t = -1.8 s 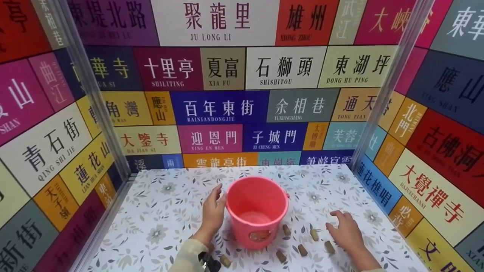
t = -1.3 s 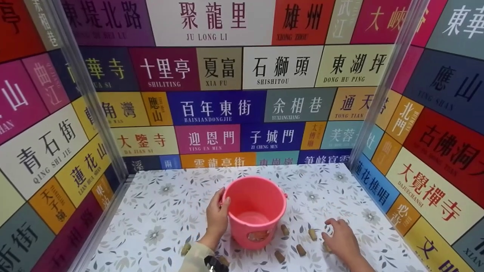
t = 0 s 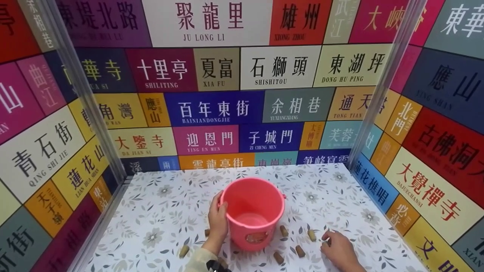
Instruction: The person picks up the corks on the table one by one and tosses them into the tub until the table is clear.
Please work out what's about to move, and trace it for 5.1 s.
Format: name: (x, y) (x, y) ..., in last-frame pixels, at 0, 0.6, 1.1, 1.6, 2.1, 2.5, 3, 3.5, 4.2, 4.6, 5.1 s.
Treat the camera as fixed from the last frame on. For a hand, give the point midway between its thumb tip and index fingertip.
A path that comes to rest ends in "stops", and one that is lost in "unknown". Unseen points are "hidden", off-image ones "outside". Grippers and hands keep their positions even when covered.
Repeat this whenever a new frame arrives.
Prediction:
tan cork: (327, 242) (327, 243) (330, 241) (326, 232) (316, 222) (313, 211) (306, 205) (302, 199) (292, 190) (282, 189) (274, 186)
right hand: (327, 241) (327, 241) (329, 240) (324, 230) (316, 219) (311, 207) (304, 199) (299, 193) (288, 184) (279, 182) (271, 179)

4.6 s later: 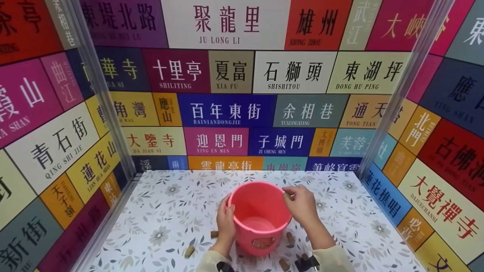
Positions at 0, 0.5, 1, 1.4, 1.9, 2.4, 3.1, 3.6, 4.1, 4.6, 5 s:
tan cork: (291, 195) (283, 192) (273, 194) (269, 195) (265, 198) hidden hidden hidden hidden hidden hidden
right hand: (288, 188) (280, 185) (271, 187) (267, 188) (263, 191) (261, 192) (269, 193) (281, 192) (298, 191) (307, 197) (314, 203)

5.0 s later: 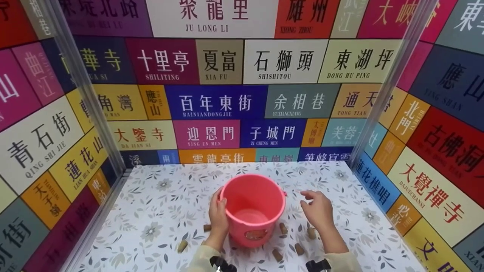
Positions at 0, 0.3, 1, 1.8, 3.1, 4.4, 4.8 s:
right hand: (307, 193) (312, 196) (316, 205) (316, 214) (313, 225) stops

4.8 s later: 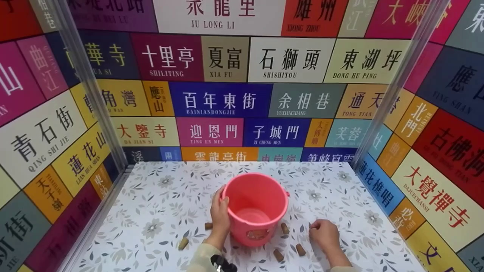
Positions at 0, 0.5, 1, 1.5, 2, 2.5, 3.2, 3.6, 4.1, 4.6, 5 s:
tan cork: (315, 227) (316, 220) (317, 213) (316, 205) (315, 197) (314, 193) (306, 189) (299, 187) (292, 184) (283, 184) (276, 184)
right hand: (317, 226) (317, 218) (316, 212) (315, 202) (313, 193) (311, 188) (301, 183) (294, 181) (287, 178) (277, 179) (271, 179)

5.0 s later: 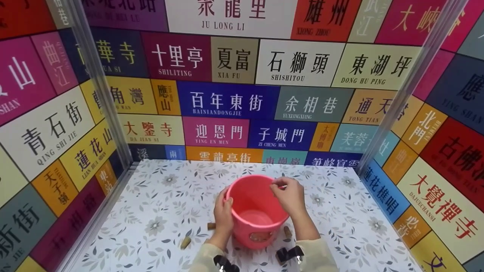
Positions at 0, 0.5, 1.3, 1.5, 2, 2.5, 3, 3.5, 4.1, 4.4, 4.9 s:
tan cork: (281, 187) (273, 186) (265, 194) hidden hidden hidden hidden hidden hidden hidden hidden
right hand: (276, 181) (269, 180) (268, 181) (270, 182) (273, 183) (283, 185) (292, 186) (300, 189) (303, 195) (303, 202) (305, 215)

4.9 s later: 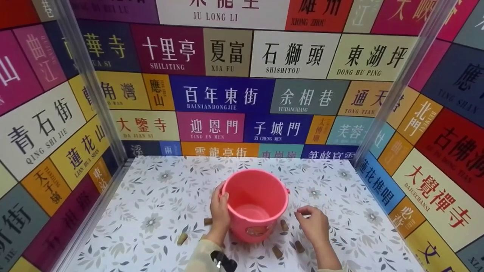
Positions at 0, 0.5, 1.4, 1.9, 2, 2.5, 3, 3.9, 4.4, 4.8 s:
brown cork: (299, 246) (299, 246) (299, 246) (299, 244) (299, 244) (299, 242) (300, 241) (301, 238) (303, 231) (305, 222)
right hand: (301, 208) (302, 218) (301, 231) (299, 235) (298, 236) (299, 240) (300, 240) (300, 236) (301, 228) (303, 218)

